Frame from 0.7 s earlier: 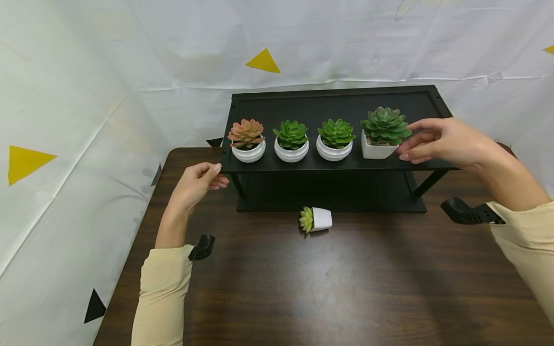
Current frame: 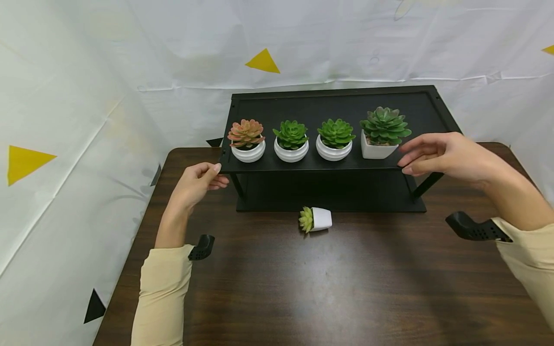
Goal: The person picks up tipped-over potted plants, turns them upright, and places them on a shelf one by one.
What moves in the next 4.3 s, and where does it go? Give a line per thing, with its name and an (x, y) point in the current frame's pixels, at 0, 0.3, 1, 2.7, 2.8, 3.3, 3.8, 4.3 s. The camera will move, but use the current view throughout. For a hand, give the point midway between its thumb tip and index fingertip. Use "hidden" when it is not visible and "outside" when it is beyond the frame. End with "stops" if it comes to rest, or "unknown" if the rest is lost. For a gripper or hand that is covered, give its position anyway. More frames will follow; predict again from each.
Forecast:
right hand: (401, 161) (395, 168) (372, 191) (323, 217) (323, 216) (317, 216) stops

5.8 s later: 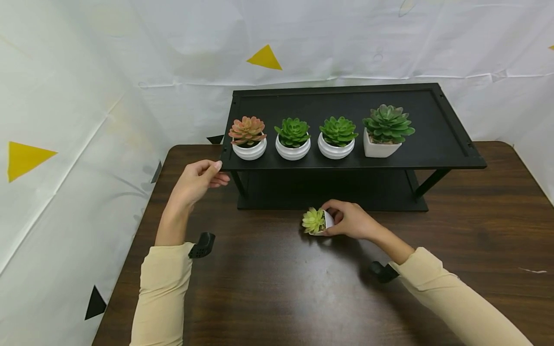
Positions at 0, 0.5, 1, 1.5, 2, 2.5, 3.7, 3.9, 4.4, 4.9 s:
yellow-green succulent in a square white pot: (318, 222) (324, 224) (326, 225) (326, 225) (328, 225) (334, 223) (374, 193) (382, 187) (406, 169) (426, 154)
right hand: (322, 220) (331, 223) (332, 225) (331, 225) (333, 225) (340, 224) (377, 196) (386, 190) (409, 173) (430, 158)

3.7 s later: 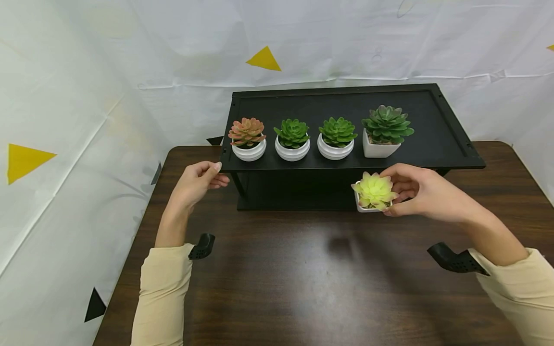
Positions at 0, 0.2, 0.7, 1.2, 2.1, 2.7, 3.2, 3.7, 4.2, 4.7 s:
yellow-green succulent in a square white pot: (373, 193) (382, 187) (405, 169) (425, 155) (436, 144) (432, 139) (430, 136) stops
right hand: (377, 196) (386, 190) (408, 174) (429, 158) (438, 147) (435, 139) (434, 136) (432, 136) (433, 135) (437, 138)

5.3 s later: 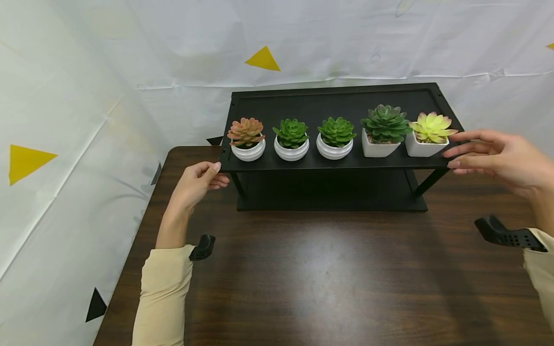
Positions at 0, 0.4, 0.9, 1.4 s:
right hand: (446, 150) (444, 159) (434, 175) (414, 192)

